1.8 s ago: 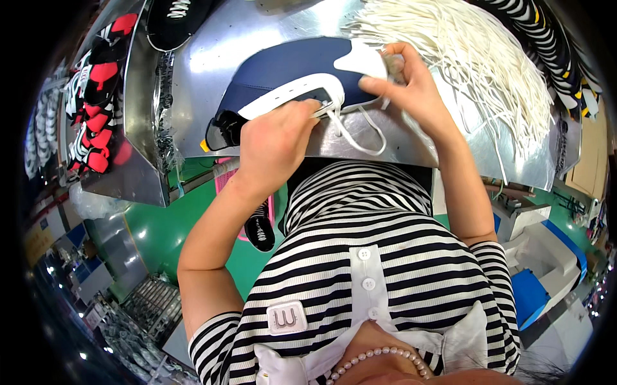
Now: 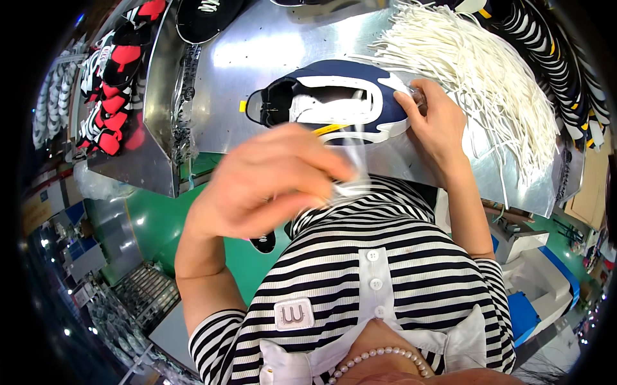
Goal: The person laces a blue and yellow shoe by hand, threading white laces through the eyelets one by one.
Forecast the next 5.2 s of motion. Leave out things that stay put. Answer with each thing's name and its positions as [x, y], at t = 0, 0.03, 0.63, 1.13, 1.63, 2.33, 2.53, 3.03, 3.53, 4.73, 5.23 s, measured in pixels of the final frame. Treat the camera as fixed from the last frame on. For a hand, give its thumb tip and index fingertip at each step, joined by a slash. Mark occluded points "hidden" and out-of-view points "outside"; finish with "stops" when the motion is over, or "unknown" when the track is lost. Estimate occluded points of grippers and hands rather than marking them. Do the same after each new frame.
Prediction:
navy, white and yellow shoe upper: [330, 101] [331, 98] [330, 98] [326, 104] [330, 104] [333, 107] [333, 115] [332, 112] [333, 105] [329, 116] [329, 120]
white shoelace: [359, 144] [376, 144] [369, 118] [357, 130] [371, 131] [363, 129] [366, 121] [363, 124] [352, 108] [358, 152] [353, 122]
lacing hook tool: [417, 97] [421, 95] [387, 96] [368, 104] [378, 104] [359, 80] [360, 89] [362, 112] [364, 136] [356, 123] [374, 78]
left hand: [283, 144]/[288, 141] [301, 143]/[304, 139] [325, 109]/[322, 113] [350, 103]/[347, 100] [347, 111]/[344, 108] [353, 108]/[348, 97] [325, 117]/[336, 119] [338, 146]/[336, 140] [338, 125]/[318, 96] [346, 153]/[341, 143] [351, 155]/[339, 128]
right hand: [397, 94]/[415, 86] [402, 92]/[419, 85] [362, 103]/[359, 92] [351, 112]/[361, 85] [366, 109]/[373, 101] [364, 85]/[366, 76] [363, 80]/[366, 73] [378, 75]/[377, 66] [367, 141]/[369, 130] [351, 131]/[342, 122] [352, 84]/[351, 71]

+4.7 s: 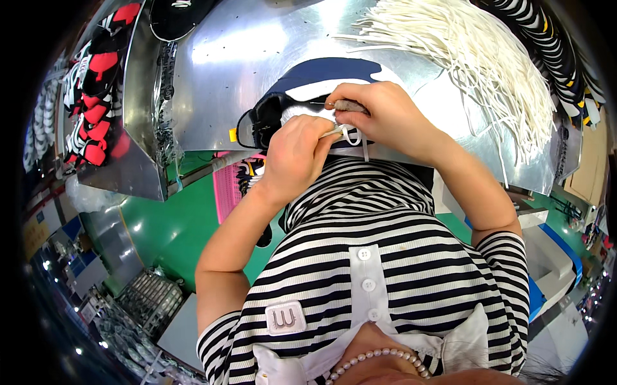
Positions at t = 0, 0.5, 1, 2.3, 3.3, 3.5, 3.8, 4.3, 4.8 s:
navy, white and yellow shoe upper: [316, 99] [316, 103] [313, 105] [306, 109] [335, 92] [343, 81] [318, 59] [322, 82] [321, 84]
white shoelace: [349, 135] [342, 104] [343, 105] [343, 119] [363, 100] [375, 90] [339, 63] [358, 105] [350, 83]
lacing hook tool: [345, 105] [362, 57] [359, 60] [350, 98] [394, 122] [396, 117] [406, 159] [378, 148] [373, 76]
left hand: [337, 137]/[330, 126] [342, 139]/[327, 111] [327, 113]/[324, 110] [317, 108]/[307, 84] [348, 123]/[343, 104] [353, 108]/[347, 95] [333, 87]/[330, 72] [331, 98]/[332, 86] [346, 107]/[335, 93]
right hand: [340, 114]/[330, 104] [338, 65]/[336, 51] [338, 63]/[336, 51] [339, 104]/[345, 88] [377, 123]/[385, 125] [376, 125]/[388, 123] [380, 158]/[386, 147] [360, 150]/[356, 141] [355, 79]/[362, 66]

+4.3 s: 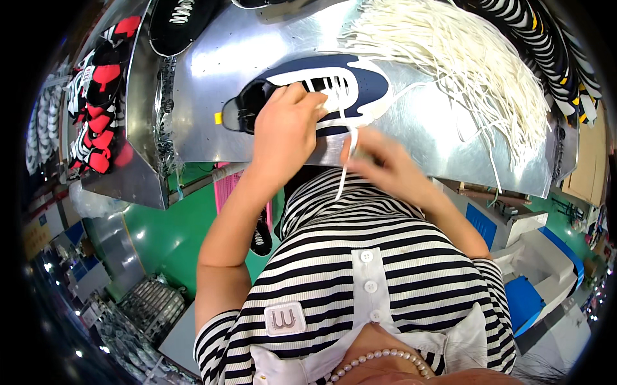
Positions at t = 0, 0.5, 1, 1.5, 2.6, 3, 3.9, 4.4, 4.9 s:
navy, white and yellow shoe upper: [310, 94] [311, 96] [316, 97] [315, 108] [311, 111] [317, 116] [308, 121] [306, 117] [310, 115]
white shoelace: [345, 116] [338, 95] [354, 94] [350, 102] [341, 114] [343, 122] [339, 127] [320, 130] [333, 118]
lacing hook tool: [364, 157] [359, 87] [363, 122] hidden [363, 66] [398, 73] [363, 114] [359, 104] [354, 96]
left hand: [319, 109]/[321, 98] [335, 118]/[324, 104] [337, 116]/[322, 108] [337, 133]/[331, 125] [325, 142]/[328, 133] [332, 145]/[331, 120] [324, 118]/[304, 95] [308, 118]/[302, 100] [320, 112]/[293, 82]
right hand: [347, 159]/[344, 150] [342, 91]/[349, 78] [361, 129]/[370, 112] [346, 123]/[356, 114] [350, 66]/[347, 53] [377, 82]/[372, 71] [350, 115]/[357, 108] [327, 121]/[326, 104] [346, 99]/[346, 90]

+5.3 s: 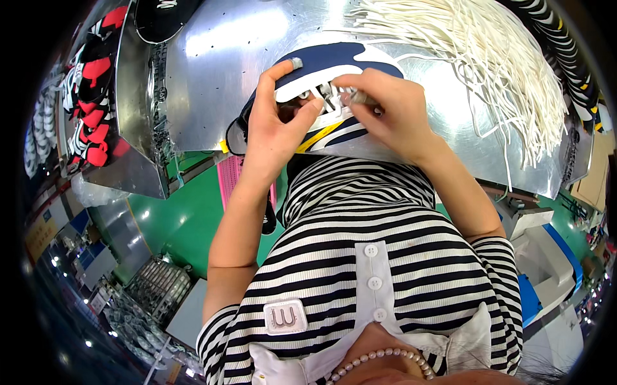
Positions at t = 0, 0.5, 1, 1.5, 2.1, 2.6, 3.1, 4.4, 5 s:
navy, white and yellow shoe upper: [313, 96] [314, 99] [318, 103] [322, 86] [320, 84] [323, 80] [320, 78] [162, 87] [173, 5]
white shoelace: [330, 98] [333, 97] [327, 97] [342, 80] [338, 77] [343, 70] [335, 71] [200, 57] outside
lacing hook tool: [359, 97] [367, 83] [358, 103] [370, 130] [365, 97] [361, 108] hidden [390, 53] [357, 109]
left hand: [323, 100]/[295, 67] [319, 94]/[290, 64] [315, 82]/[301, 62] [311, 99]/[292, 68] [329, 111]/[311, 94] [336, 106]/[322, 91] [331, 118]/[329, 98] [116, 127]/[113, 99] outside
right hand: [349, 98]/[344, 83] [346, 83]/[343, 71] [335, 119]/[324, 115] [351, 133]/[342, 116] [337, 100]/[342, 97] [360, 115]/[367, 108] [338, 105]/[345, 102] [370, 57]/[372, 44] [364, 115]/[359, 107]

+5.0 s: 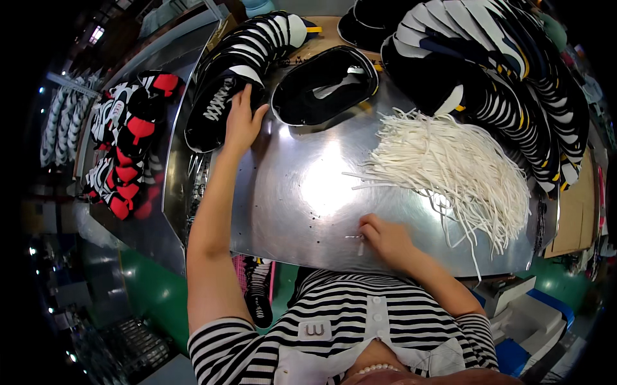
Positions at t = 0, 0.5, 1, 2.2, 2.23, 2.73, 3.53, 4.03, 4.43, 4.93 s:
lacing hook tool: [359, 236] hidden hidden [352, 199] [354, 203] [361, 217] [379, 201] [390, 190] [369, 213] [413, 287]
navy, white and yellow shoe upper: [324, 87] [296, 90] [291, 211] [301, 217] [301, 218] [311, 217] [311, 228] [317, 209] [312, 197] [268, 171]
white shoelace: hidden hidden [396, 213] [325, 241] [327, 243] [330, 248] [341, 243] [330, 250] [340, 244] [343, 188]
left hand: [264, 105]/[252, 89] [235, 103]/[236, 104] [360, 237]/[354, 204] [309, 194]/[326, 200] [308, 192]/[325, 200] [333, 221]/[336, 212] [338, 229]/[337, 209] [321, 210]/[320, 206] [326, 230]/[329, 217] [267, 191]/[259, 171]
right hand: [364, 240]/[360, 234] [375, 232]/[372, 225] [372, 264]/[367, 258] [332, 205]/[337, 191] [332, 207]/[337, 193] [344, 223]/[353, 206] [339, 221]/[346, 205] [363, 202]/[369, 180] [351, 219]/[351, 217] [414, 292]/[414, 287]

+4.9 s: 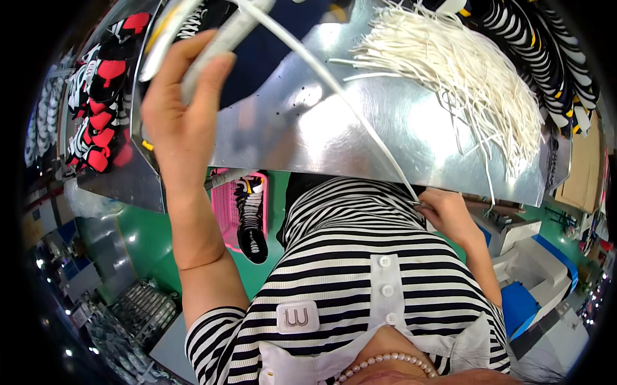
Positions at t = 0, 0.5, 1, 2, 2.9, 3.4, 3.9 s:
lacing hook tool: [420, 204] [356, 99] [399, 89] [353, 126] [395, 177] [417, 92] [402, 106]
navy, white and yellow shoe upper: [231, 43] [302, 115] [307, 114] [303, 113] [308, 120] [326, 97] [315, 106]
white shoelace: [333, 85] [335, 130] [374, 76] [341, 92] [358, 141] [346, 143] [333, 144]
left hand: [225, 54]/[216, 35] [320, 123]/[316, 109] [320, 107]/[317, 108] [334, 130]/[328, 115] [317, 148]/[331, 141] [333, 112]/[329, 91] [344, 123]/[339, 132]
right hand: [422, 210]/[422, 203] [337, 106]/[336, 89] [371, 92]/[373, 59] [355, 129]/[362, 124] [381, 168]/[379, 157] [379, 97]/[401, 91] [369, 107]/[391, 105]

